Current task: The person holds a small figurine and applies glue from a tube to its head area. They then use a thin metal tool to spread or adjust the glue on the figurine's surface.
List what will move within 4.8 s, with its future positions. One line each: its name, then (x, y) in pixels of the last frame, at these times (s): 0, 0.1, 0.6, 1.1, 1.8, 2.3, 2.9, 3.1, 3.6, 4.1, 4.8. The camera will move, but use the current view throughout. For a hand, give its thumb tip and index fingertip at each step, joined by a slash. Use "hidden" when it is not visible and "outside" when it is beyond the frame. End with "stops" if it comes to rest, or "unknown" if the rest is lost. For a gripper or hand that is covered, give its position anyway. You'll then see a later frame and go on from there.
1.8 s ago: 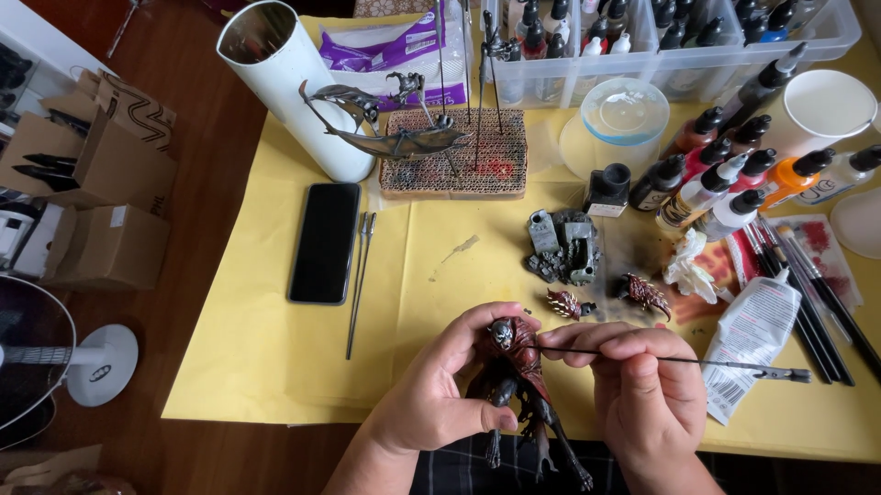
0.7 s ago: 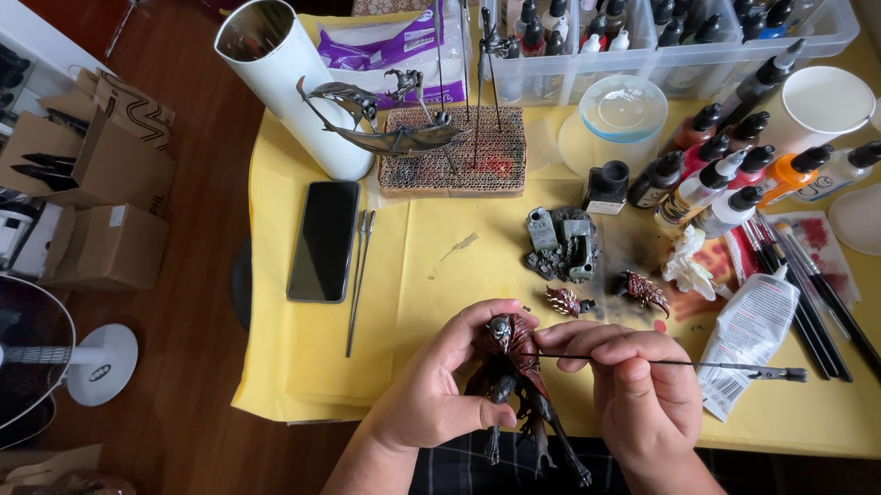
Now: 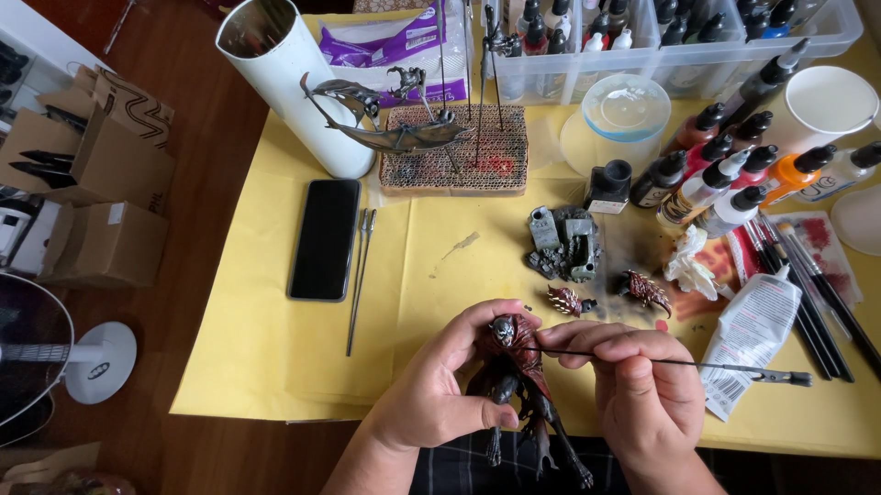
red and black caped figurine: (516, 370) (516, 370) (515, 370) (515, 370) (515, 373) (515, 377) (483, 410) (484, 402) (477, 403) (476, 415) (479, 416)
thin metal rod with alligator clip: (669, 362) (669, 362) (668, 358) (669, 359) (663, 344) (797, 429) (652, 461) (672, 485) (701, 478) (635, 420) (620, 403)
left hand: (518, 422)/(520, 310) (518, 422)/(519, 310) (517, 423)/(518, 311) (519, 423)/(520, 311) (523, 425)/(519, 310) (533, 421)/(512, 316) (487, 464)/(471, 341) (492, 448)/(474, 334) (481, 447)/(472, 331) (464, 464)/(478, 343) (470, 465)/(482, 345)
right hand: (633, 363)/(608, 359) (634, 361)/(606, 358) (638, 361)/(610, 355) (634, 360)/(607, 354) (654, 354)/(624, 356) (849, 457)/(786, 422) (612, 435)/(600, 411) (627, 451)/(628, 437) (701, 471)/(686, 457) (609, 419)/(595, 412) (585, 402)/(572, 394)

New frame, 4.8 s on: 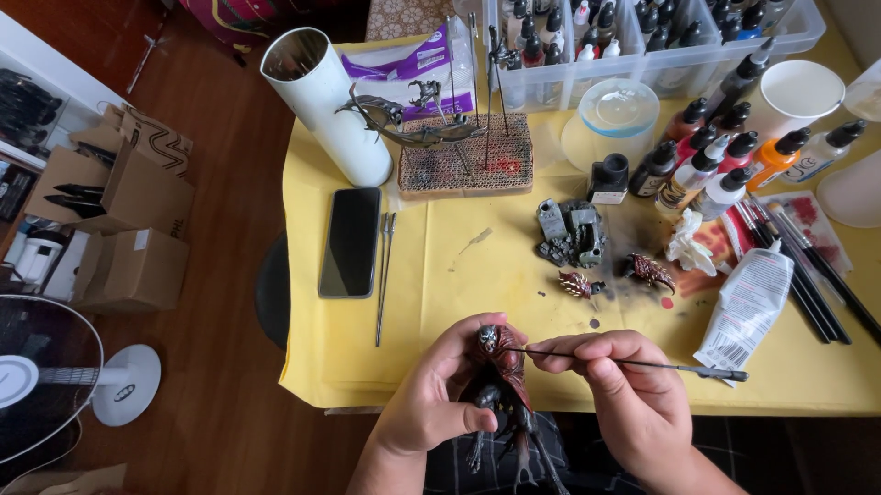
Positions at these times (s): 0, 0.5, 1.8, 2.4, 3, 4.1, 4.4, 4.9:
red and black caped figurine: (502, 381) (503, 382) (499, 379) (498, 369) (503, 367) (512, 373) (521, 381) (516, 384)
thin metal rod with alligator clip: (628, 362) (625, 360) (773, 409) (647, 430) (704, 439) (770, 433) (658, 373) (636, 356)
left hand: (497, 421)/(501, 321) (497, 422)/(501, 322) (508, 419)/(496, 320) (497, 410)/(487, 314) (506, 406)/(488, 312) (516, 417)/(506, 321) (526, 423)/(518, 324) (521, 425)/(518, 324)
right hand: (597, 364)/(584, 358) (595, 363)/(580, 358) (755, 420)/(738, 404) (631, 427)/(633, 406) (692, 435)/(690, 419) (739, 423)/(711, 408) (638, 378)/(620, 368) (617, 362)/(603, 352)

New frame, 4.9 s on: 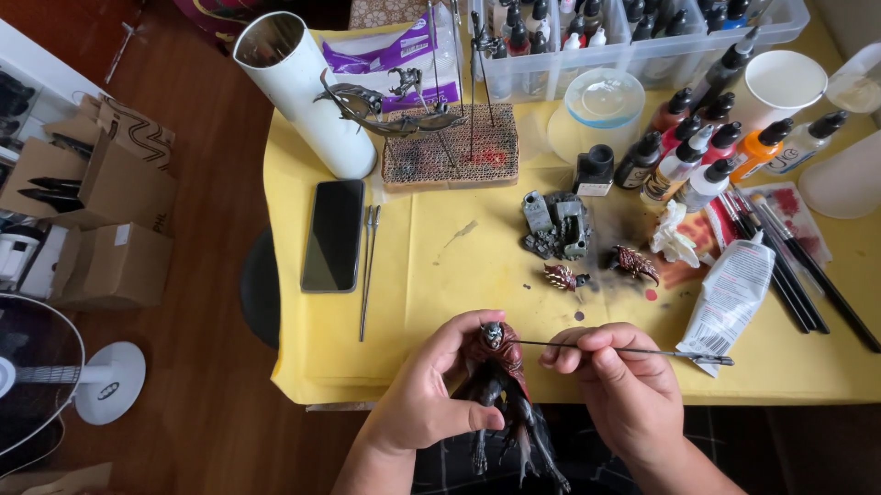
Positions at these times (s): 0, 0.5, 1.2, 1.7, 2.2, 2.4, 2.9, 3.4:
red and black caped figurine: (500, 380) (502, 380) (500, 381) (500, 381) (500, 381) (494, 375) (482, 367) (484, 367)
thin metal rod with alligator clip: (619, 349) (619, 350) (618, 350) (620, 355) (634, 390) (689, 397) (699, 402) (686, 395)
left hand: (504, 421)/(502, 319) (507, 424)/(503, 321) (507, 424)/(503, 321) (509, 425)/(502, 321) (509, 425)/(503, 321) (494, 415)/(494, 316) (461, 395)/(480, 303) (476, 400)/(476, 303)
right hand: (601, 356)/(587, 346) (595, 356)/(579, 347) (599, 356)/(581, 350) (598, 363)/(580, 361) (626, 401)/(607, 403) (678, 409)/(657, 397) (681, 408)/(647, 384) (664, 395)/(636, 376)

